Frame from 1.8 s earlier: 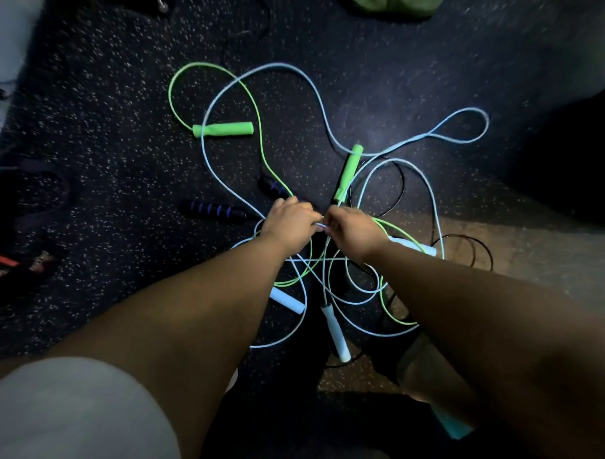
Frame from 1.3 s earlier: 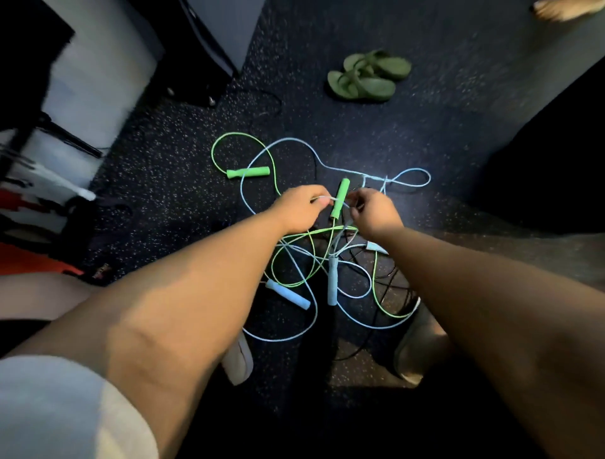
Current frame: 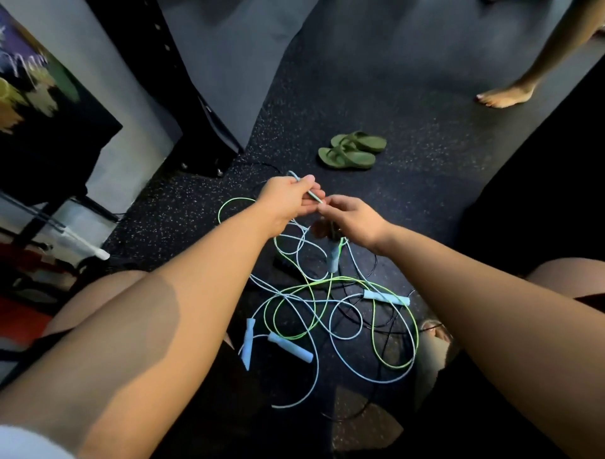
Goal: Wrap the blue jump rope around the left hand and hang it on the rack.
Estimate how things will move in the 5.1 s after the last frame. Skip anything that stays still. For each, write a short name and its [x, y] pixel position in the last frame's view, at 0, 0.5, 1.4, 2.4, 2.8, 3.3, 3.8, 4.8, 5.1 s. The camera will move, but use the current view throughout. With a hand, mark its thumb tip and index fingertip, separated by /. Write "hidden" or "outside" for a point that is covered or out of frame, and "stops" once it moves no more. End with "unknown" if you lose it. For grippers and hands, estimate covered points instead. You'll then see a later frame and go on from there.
light blue jump rope: [312, 195] [326, 179] [311, 210] [303, 204] [296, 198] [307, 214] [304, 182] [293, 195] [316, 213]
left hand: [312, 178]/[319, 188] [316, 180]/[317, 201] [320, 202]/[337, 197] [304, 154]/[323, 151] [299, 159]/[317, 158] [315, 202]/[326, 223] [305, 158]/[329, 153] [285, 136]/[309, 178] [314, 157]/[334, 233]
right hand: [319, 209]/[318, 218] [337, 175]/[332, 189] [342, 197]/[338, 177] [334, 208]/[332, 221] [312, 216]/[315, 219] [324, 199]/[335, 194] [336, 202]/[334, 217] [323, 202]/[329, 211] [334, 194]/[339, 192]

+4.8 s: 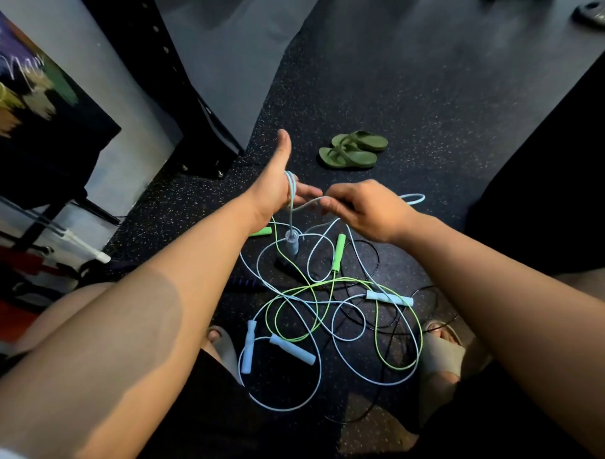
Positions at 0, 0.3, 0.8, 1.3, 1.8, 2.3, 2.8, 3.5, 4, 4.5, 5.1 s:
light blue jump rope: [292, 194] [315, 212] [303, 180] [285, 172] [285, 175] [299, 195] [311, 214] [314, 205] [319, 202] [305, 189] [298, 189]
left hand: [283, 134]/[309, 178] [312, 155]/[334, 233] [268, 119]/[324, 177] [221, 109]/[295, 139] [244, 114]/[297, 155] [287, 129]/[325, 185] [326, 157]/[342, 218] [318, 152]/[335, 215] [313, 139]/[325, 207] [259, 122]/[348, 175] [255, 126]/[317, 175]
right hand: [323, 201]/[329, 210] [334, 193]/[339, 191] [342, 201]/[348, 209] [339, 239]/[350, 251] [333, 198]/[351, 214] [336, 196]/[341, 166] [338, 200]/[325, 167] [361, 214]/[376, 182] [332, 207]/[328, 165] [331, 200]/[330, 211] [321, 206]/[329, 212]

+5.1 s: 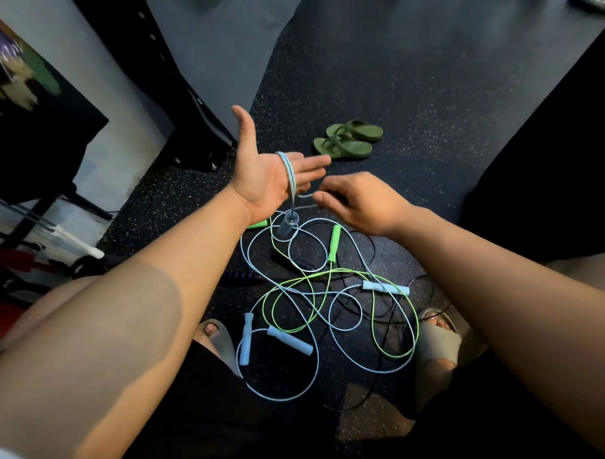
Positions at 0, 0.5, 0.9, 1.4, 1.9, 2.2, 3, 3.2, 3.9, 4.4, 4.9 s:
light blue jump rope: [290, 178] [312, 217] [293, 168] [281, 172] [296, 190] [289, 190] [299, 195] [294, 177] [300, 205] [320, 214] [276, 164]
left hand: [244, 114]/[310, 164] [289, 129]/[339, 222] [219, 98]/[328, 141] [233, 112]/[305, 159] [271, 126]/[327, 200] [263, 123]/[332, 198] [248, 120]/[315, 185] [225, 114]/[313, 154] [288, 145]/[334, 220] [294, 141]/[324, 225] [213, 111]/[312, 142]
right hand: [314, 195]/[323, 201] [321, 186]/[342, 190] [326, 207]/[336, 222] [307, 202]/[311, 210] [314, 192]/[322, 199] [311, 191]/[320, 198] [323, 180]/[329, 203] [319, 205]/[320, 225] [307, 201]/[316, 204] [323, 180]/[341, 190] [329, 219]/[336, 234]

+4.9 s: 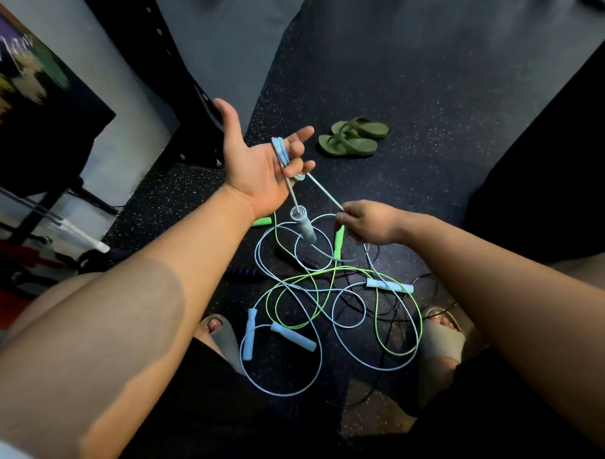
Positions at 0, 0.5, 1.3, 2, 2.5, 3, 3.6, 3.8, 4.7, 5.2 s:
light blue jump rope: [284, 159] [285, 186] [308, 192] [287, 176] [311, 213] [304, 172] [287, 175] [298, 187] [310, 187] [258, 151]
left hand: [222, 105]/[320, 137] [248, 121]/[288, 162] [266, 119]/[323, 195] [260, 118]/[295, 156] [300, 142]/[335, 230] [241, 105]/[331, 158] [249, 121]/[307, 159] [275, 133]/[319, 187] [240, 96]/[321, 177] [186, 100]/[260, 119]
right hand: [335, 215]/[341, 230] [311, 209]/[319, 214] [332, 186]/[342, 204] [312, 214]/[316, 226] [335, 152]/[338, 177] [328, 169]/[327, 205] [315, 207]/[317, 221] [314, 206]/[323, 230] [357, 228]/[360, 239] [315, 235]/[326, 253]

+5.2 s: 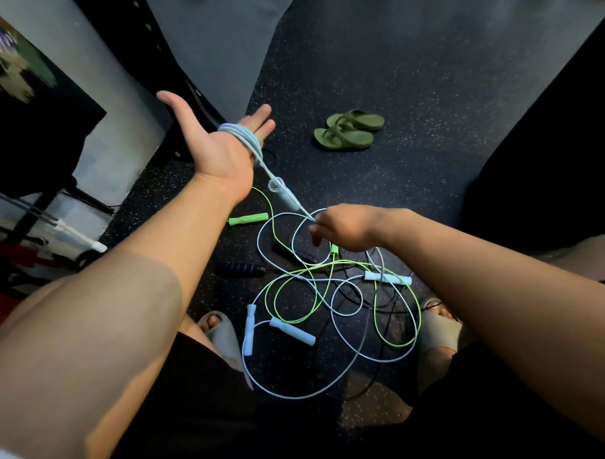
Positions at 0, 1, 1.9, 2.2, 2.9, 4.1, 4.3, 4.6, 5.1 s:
light blue jump rope: [250, 145] [296, 175] [285, 168] [309, 210] [294, 167] [309, 196] [302, 181] [272, 148] [293, 167]
left hand: [173, 94]/[250, 112] [233, 104]/[301, 174] [249, 109]/[311, 166] [295, 133]/[340, 220] [226, 99]/[314, 145] [282, 124]/[326, 208] [254, 111]/[314, 182] [197, 90]/[286, 126] [229, 92]/[308, 161]
right hand: [310, 228]/[321, 246] [328, 159]/[334, 174] [303, 181]/[303, 193] [307, 186]/[327, 183] [318, 188]/[320, 207] [314, 171]/[340, 185] [321, 168]/[338, 195] [317, 196]/[316, 215] [345, 144]/[340, 178]

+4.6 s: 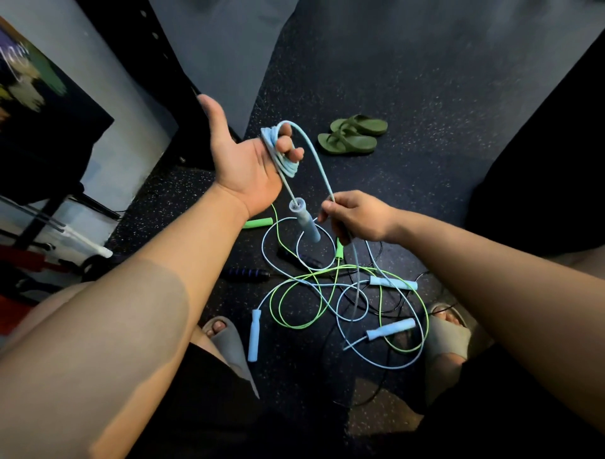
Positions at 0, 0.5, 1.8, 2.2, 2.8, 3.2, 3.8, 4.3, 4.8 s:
light blue jump rope: [280, 154] [300, 173] [312, 201] [305, 171] [265, 151] [292, 178] [312, 184] [283, 159] [295, 173]
left hand: [206, 98]/[294, 133] [239, 100]/[317, 167] [293, 128]/[327, 215] [241, 103]/[315, 167] [202, 100]/[276, 119] [273, 116]/[312, 179] [265, 104]/[307, 177] [225, 98]/[290, 145] [284, 113]/[310, 165]
right hand: [324, 201]/[323, 220] [352, 150]/[347, 184] [321, 174]/[335, 182] [330, 169]/[333, 195] [323, 209]/[330, 221] [305, 195]/[309, 198] [335, 165]/[347, 190] [315, 210]/[314, 222] [307, 208]/[323, 213]

